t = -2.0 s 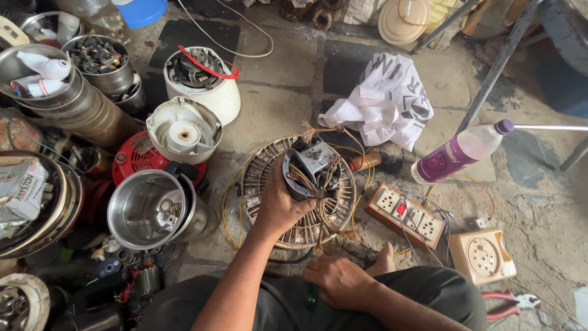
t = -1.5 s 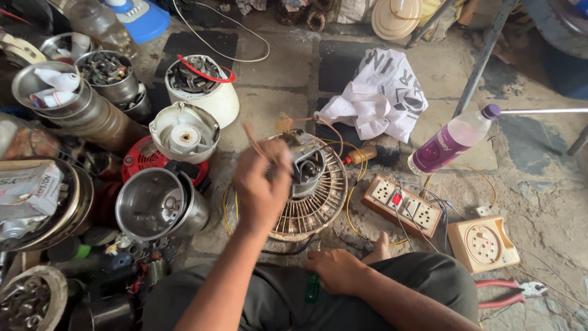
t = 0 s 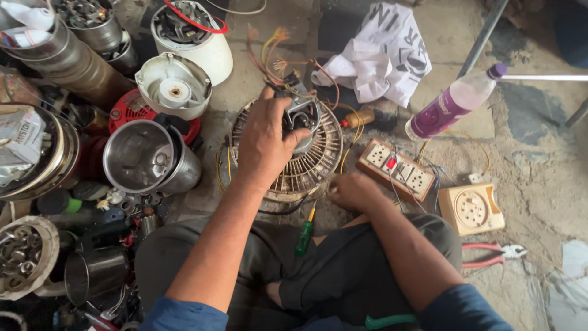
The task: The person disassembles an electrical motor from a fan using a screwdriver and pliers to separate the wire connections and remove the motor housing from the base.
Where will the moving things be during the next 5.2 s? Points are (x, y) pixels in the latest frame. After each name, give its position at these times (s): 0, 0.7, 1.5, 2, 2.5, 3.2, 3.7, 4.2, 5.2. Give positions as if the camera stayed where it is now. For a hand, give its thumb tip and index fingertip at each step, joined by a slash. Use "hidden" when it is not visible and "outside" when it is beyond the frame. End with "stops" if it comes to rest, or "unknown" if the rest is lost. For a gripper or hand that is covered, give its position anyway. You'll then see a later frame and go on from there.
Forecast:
metal electric motor with wires: (296, 115) (307, 115) (307, 115) (307, 115) (307, 115) (307, 115) (298, 108) (306, 105) (303, 110)
yellow tester screwdriver: hidden hidden hidden hidden hidden (378, 153) (359, 101) (342, 114) (329, 120)
left hand: (307, 133)/(286, 102) (208, 280)/(203, 269) outside outside outside (319, 169)/(316, 165) (308, 126)/(255, 74) (311, 120)/(270, 67) (316, 125)/(271, 82)

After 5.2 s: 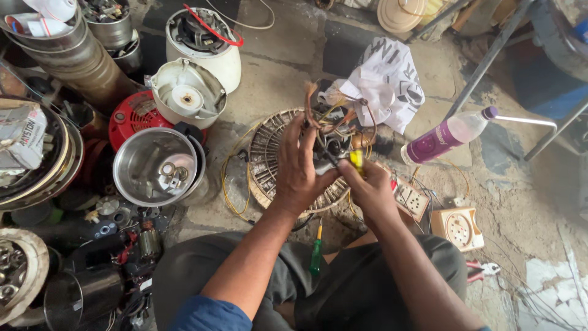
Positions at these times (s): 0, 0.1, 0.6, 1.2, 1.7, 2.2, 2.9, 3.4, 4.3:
metal electric motor with wires: (326, 147) (327, 146) (314, 152) (314, 152) (314, 152) (315, 153) (306, 147) (308, 139) (314, 132)
yellow tester screwdriver: (356, 160) (354, 160) (348, 211) (420, 203) (404, 211) (390, 221) (389, 207) (411, 170) (382, 150)
small black carbon brush holder: (331, 158) (329, 157) (319, 223) hidden hidden hidden hidden (223, 227) (223, 227)
left hand: (345, 166)/(311, 124) (344, 167)/(313, 124) (310, 208)/(315, 202) (228, 219)/(231, 214) (222, 220)/(221, 215) (340, 183)/(285, 159) (296, 174)/(290, 121) (274, 144)/(270, 122) (335, 146)/(293, 110)
right hand: (344, 164)/(342, 169) (340, 164)/(340, 170) (335, 215)/(339, 210) (416, 199)/(404, 202) (396, 209)/(394, 202) (383, 222)/(386, 204) (379, 209)/(384, 199) (404, 171)/(403, 166) (361, 143)/(377, 140)

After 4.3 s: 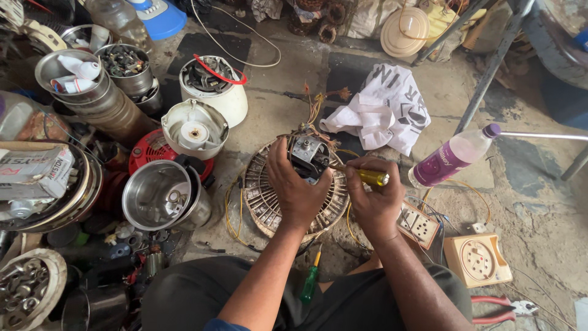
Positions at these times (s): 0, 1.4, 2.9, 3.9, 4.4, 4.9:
metal electric motor with wires: (307, 158) (310, 160) (312, 174) stops
yellow tester screwdriver: (369, 176) (360, 181) (334, 188) (377, 203) (353, 184) (365, 183)
left hand: (328, 170)/(282, 139) (333, 184)/(290, 136) (225, 241)/(226, 235) (231, 241)/(230, 234) (244, 246)/(233, 236) (244, 243)/(235, 235)
right hand: (349, 169)/(363, 166) (344, 184)/(345, 184) (322, 191)/(333, 185) (361, 200)/(357, 196) (337, 185)/(338, 188) (351, 184)/(346, 182)

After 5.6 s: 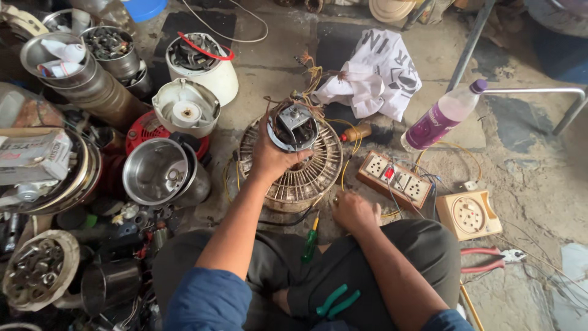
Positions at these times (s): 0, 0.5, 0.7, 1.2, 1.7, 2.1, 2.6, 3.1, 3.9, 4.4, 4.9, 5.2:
metal electric motor with wires: (292, 129) (292, 138) (292, 140) (293, 139) (294, 140) (293, 140) (293, 138) (298, 126) (298, 123) (299, 106) (302, 108) (304, 103)
green-handled screwdriver: (311, 242) (311, 242) (311, 242) (320, 224) (364, 101) (345, 94) (340, 95) (322, 101) (300, 85) (318, 77) (335, 70) (326, 84)
yellow tester screwdriver: (336, 200) (342, 188) (325, 213) stops
left hand: (311, 152)/(276, 111) (309, 168)/(283, 124) (305, 168)/(276, 124) (304, 169)/(270, 123) (301, 173)/(277, 127) (301, 172)/(276, 126) (302, 170)/(276, 125) (321, 135)/(297, 98) (316, 133)/(294, 102) (320, 121)/(309, 101) stops
right hand: (333, 204)/(340, 197) (333, 196)/(331, 194) (332, 223)/(332, 210) (319, 224)/(313, 214) (345, 112)/(386, 66) (328, 104)/(356, 64) (323, 105)/(347, 67) (339, 71)/(331, 83) (312, 69)/(306, 92) (327, 51)/(318, 70) (326, 60)/(316, 83) (329, 55)/(322, 81)

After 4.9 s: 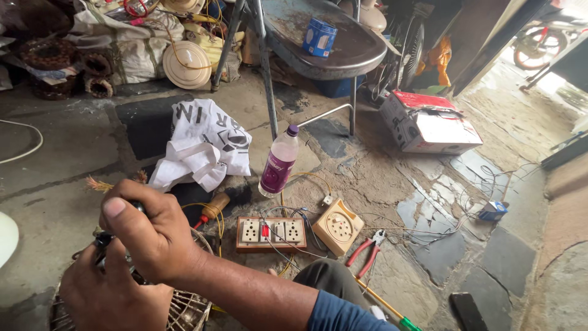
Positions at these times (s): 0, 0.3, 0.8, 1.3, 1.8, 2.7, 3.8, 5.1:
metal electric motor with wires: (115, 257) (116, 249) (124, 280) (129, 282) (127, 279) (122, 278) (123, 283) (117, 283)
green-handled screwdriver: (136, 208) (131, 227) (122, 260) (155, 240) (121, 266) (116, 260) (136, 248) (128, 246)
left hand: (153, 244)/(123, 244) (153, 248)/(125, 243) (163, 277)/(105, 261) (168, 275)/(110, 259) (164, 276)/(110, 259) (161, 274)/(104, 255) (158, 276)/(107, 257) (162, 281)/(101, 260)
right hand: (115, 207)/(117, 232) (117, 197)/(125, 225) (123, 221)/(121, 238) (178, 207)/(161, 234) (107, 218)/(97, 256) (104, 207)/(102, 246) (123, 195)/(131, 228) (129, 181)/(123, 223)

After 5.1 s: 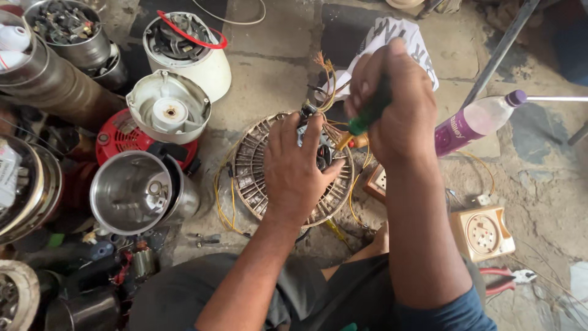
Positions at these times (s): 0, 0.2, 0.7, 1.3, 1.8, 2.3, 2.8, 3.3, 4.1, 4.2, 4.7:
green-handled screwdriver: (366, 114) (363, 114) (417, 124) (370, 156) (358, 164) (411, 150) (378, 129) (372, 129) (365, 120) (358, 124) (373, 114)
left hand: (340, 163)/(318, 116) (339, 160)/(316, 114) (345, 176)/(320, 115) (317, 153)/(321, 118) (314, 152)/(318, 119) (329, 157)/(315, 119) (345, 158)/(329, 120) (344, 158)/(328, 117) (343, 156)/(326, 119) (342, 155)/(327, 117) (345, 153)/(338, 131)
right hand: (415, 43)/(373, 89) (413, 59)/(374, 91) (436, 84)/(401, 106) (344, 165)/(347, 152) (342, 162)/(346, 157) (433, 93)/(423, 104) (397, 80)/(385, 79) (404, 75)/(387, 80) (390, 71)/(356, 101) (378, 72)/(348, 94) (427, 50)/(386, 91)

